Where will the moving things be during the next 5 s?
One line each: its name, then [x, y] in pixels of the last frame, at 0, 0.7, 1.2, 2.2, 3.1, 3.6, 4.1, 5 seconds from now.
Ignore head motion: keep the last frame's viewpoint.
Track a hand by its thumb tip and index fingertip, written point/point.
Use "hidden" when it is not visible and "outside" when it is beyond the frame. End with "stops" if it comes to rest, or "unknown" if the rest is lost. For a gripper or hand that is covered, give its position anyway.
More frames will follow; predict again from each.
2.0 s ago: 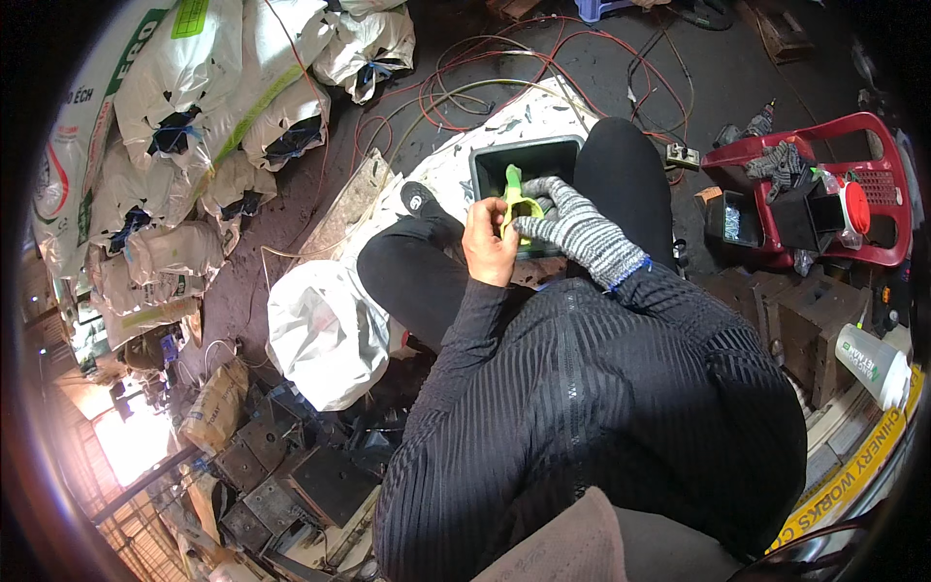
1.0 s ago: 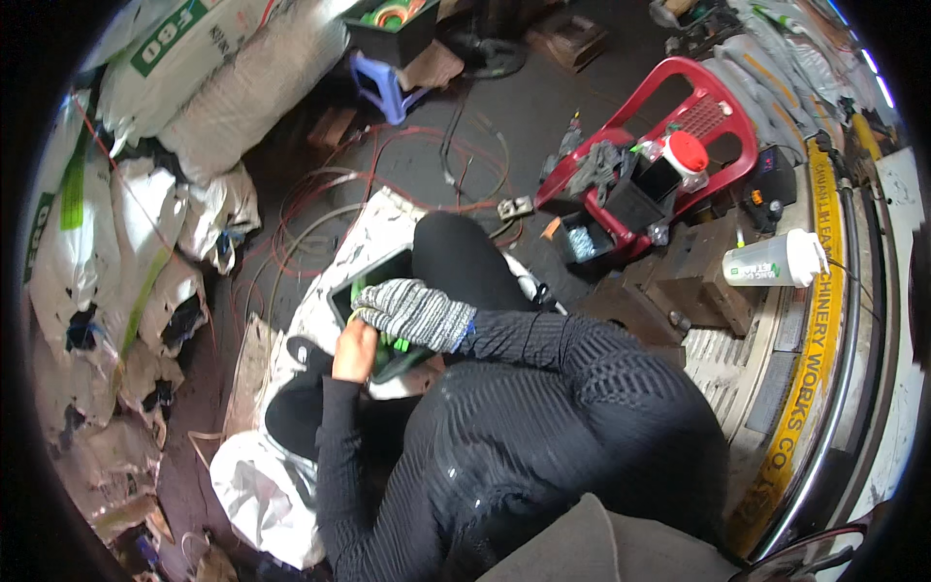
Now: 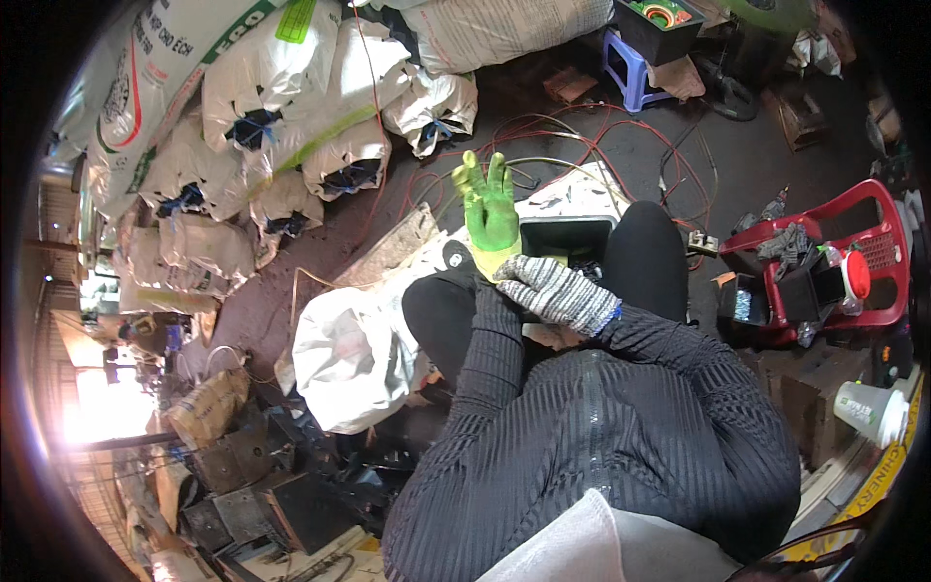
left hand: [469, 196]/[463, 165] [555, 203]/[548, 166] [552, 224]/[543, 202] [581, 287]/[575, 273] [490, 218]/[527, 193] [483, 218]/[510, 206] [573, 280]/[562, 277] [519, 250]/[531, 239]
right hand: [507, 292]/[502, 275] [518, 240]/[528, 218] [543, 248]/[539, 238] [529, 260]/[529, 250] [539, 266]/[536, 249] [527, 324]/[517, 311] [656, 250]/[656, 240] [567, 249]/[563, 236]

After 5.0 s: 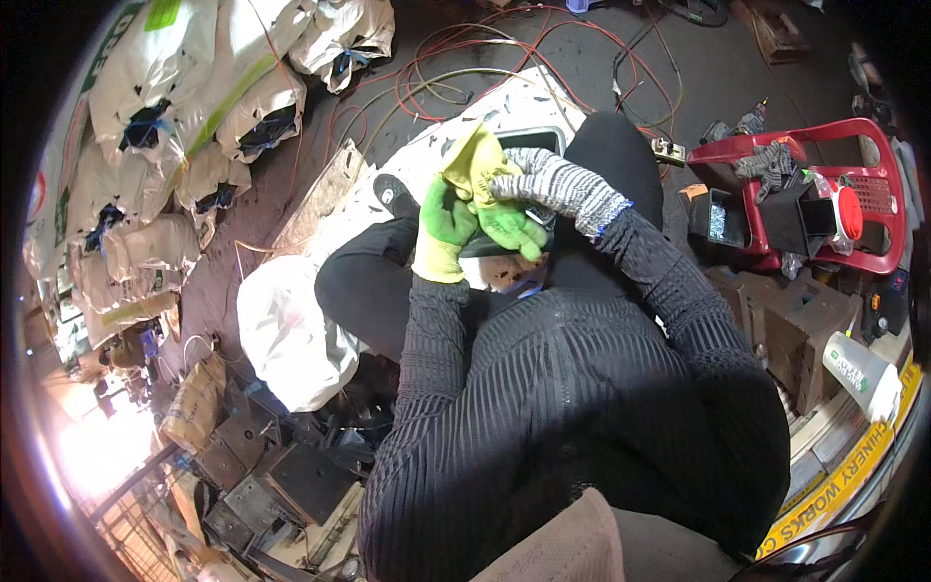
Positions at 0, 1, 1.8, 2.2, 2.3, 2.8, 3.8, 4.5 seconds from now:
left hand: [443, 177]/[458, 162] [416, 206]/[427, 191] [498, 192]/[491, 184] [527, 204]/[523, 196] [538, 205]/[532, 199] [478, 186]/[477, 174] [524, 184]/[527, 178] [450, 184]/[450, 173]
right hand: [498, 171]/[495, 153] [500, 186]/[497, 174] [500, 204]/[491, 199] [510, 180]/[500, 177] [516, 163]/[505, 159] [483, 185]/[471, 187] [527, 105]/[468, 107] [469, 161]/[443, 115]

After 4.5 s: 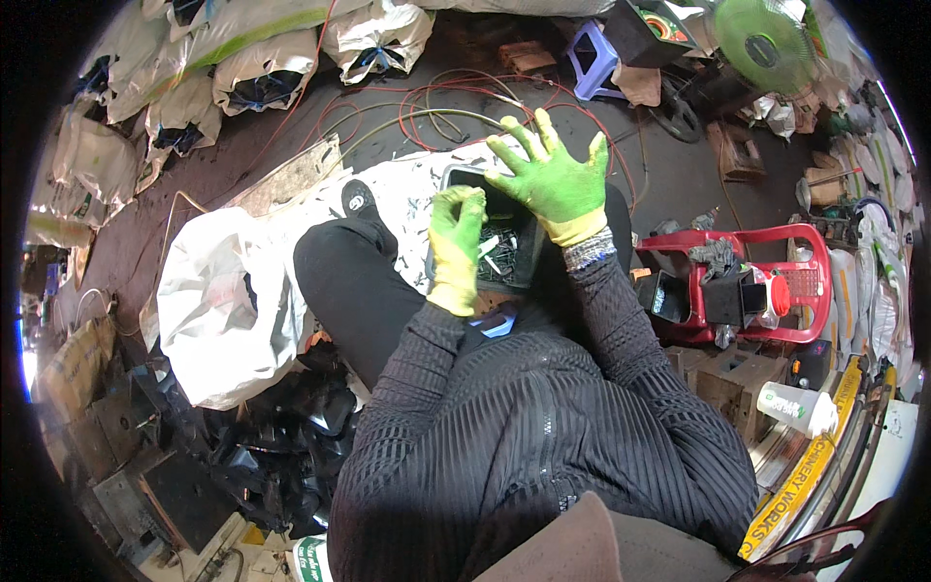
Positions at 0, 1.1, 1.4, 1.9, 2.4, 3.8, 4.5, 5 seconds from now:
left hand: [481, 196]/[479, 188] [537, 224]/[535, 209] [536, 237]/[536, 233] [517, 222]/[513, 213] [519, 222]/[513, 207] [553, 226]/[545, 220] [557, 206]/[553, 198] [353, 325]/[355, 310]
right hand: [498, 184]/[498, 133] [563, 138]/[542, 121] [543, 137]/[526, 136] [495, 190]/[517, 161] [494, 225]/[494, 204] [581, 176]/[540, 156] [592, 166]/[548, 156] [567, 166]/[554, 173]

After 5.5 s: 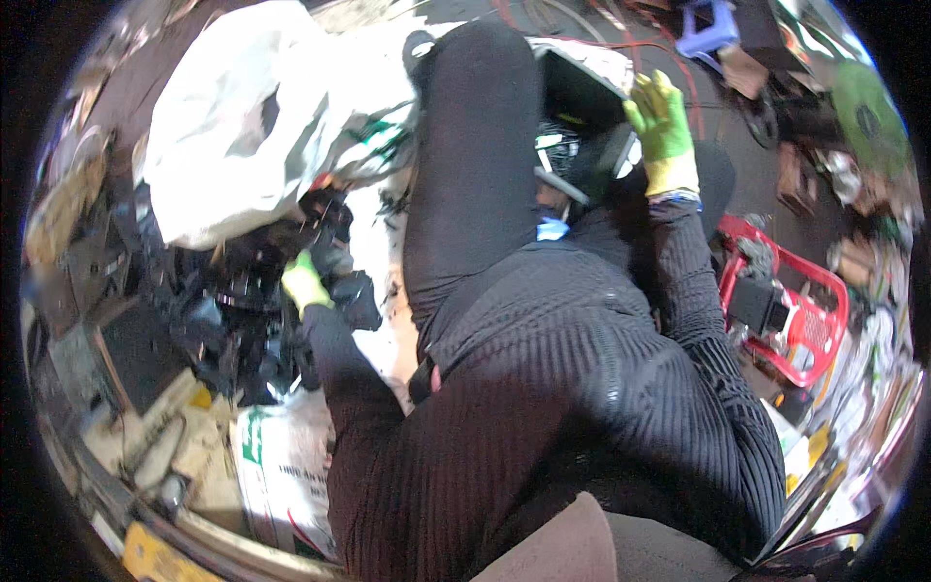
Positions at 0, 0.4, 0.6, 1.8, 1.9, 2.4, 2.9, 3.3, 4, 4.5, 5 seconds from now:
black plastic speaker horn: [332, 276] [286, 234] [597, 99] [696, 175] [694, 177] [681, 160] [684, 117] [645, 96] [581, 119] hidden hidden
long metal scraper tool: [546, 151] [546, 151] [546, 151] [546, 151] [546, 151] [555, 150] hidden hidden [539, 160] [631, 149] [614, 142]
green utility knife: [548, 141] [548, 141] [545, 140] [528, 132] [515, 116] [511, 125] [511, 125] [511, 125] hidden hidden hidden
left hand: [303, 249]/[309, 254] [219, 322]/[194, 289] [486, 134]/[493, 91] [512, 140]/[499, 139] [515, 135]/[501, 137] [538, 166]/[536, 162] [520, 137]/[505, 132] [540, 131]/[532, 133] [513, 206]/[512, 201] [547, 159]/[584, 134] [528, 147]/[576, 131]
right hand: [672, 95]/[656, 82] [606, 315]/[583, 184] [644, 209]/[673, 75] [682, 210]/[666, 199] [680, 209]/[665, 200] [666, 184]/[656, 176] [646, 133]/[662, 118] [610, 128]/[617, 110] [577, 158]/[579, 141] unknown

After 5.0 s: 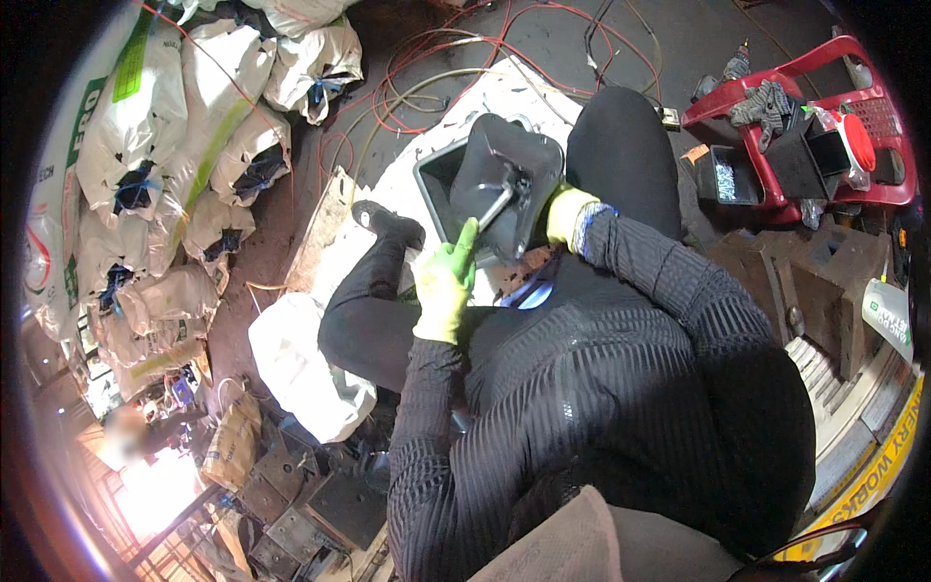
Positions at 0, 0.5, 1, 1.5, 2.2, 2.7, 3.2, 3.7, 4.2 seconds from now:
black plastic speaker horn: hidden hidden hidden hidden hidden [490, 173] [506, 169] [510, 190] [509, 173]
long metal scraper tool: [492, 211] [493, 212] [252, 239] [388, 214] [360, 160] [365, 218] [389, 211] [422, 157] [372, 207]
left hand: [464, 258]/[473, 222] [467, 252]/[465, 223] [222, 300]/[294, 304] [319, 276]/[345, 257] [339, 192]/[395, 196] [274, 239]/[337, 242] [325, 204]/[380, 203] [417, 152]/[439, 151] [326, 201]/[383, 198]

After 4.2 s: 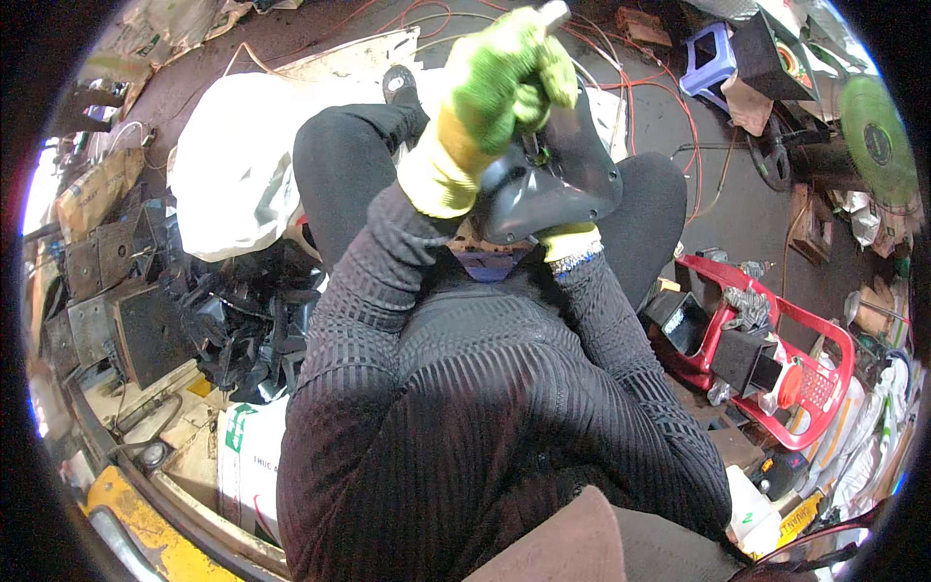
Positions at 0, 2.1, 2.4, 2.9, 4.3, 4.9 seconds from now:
black plastic speaker horn: [550, 167] [272, 157] [272, 157] hidden hidden hidden
black plastic speaker horn: hidden hidden [317, 263] [365, 181] [550, 171] [545, 167]
long metal scraper tool: [535, 87] hidden hidden hidden [543, 189] [532, 175]
left hand: [538, 42]/[552, 93] [359, 237]/[345, 246] [315, 261]/[316, 267] [290, 240]/[274, 197] [492, 204]/[508, 181] [485, 197]/[500, 172]
right hand: [537, 148]/[542, 124] [535, 171]/[536, 160] [530, 161]/[522, 148] [436, 261]/[462, 133] [536, 209]/[542, 197] [534, 249]/[534, 239]

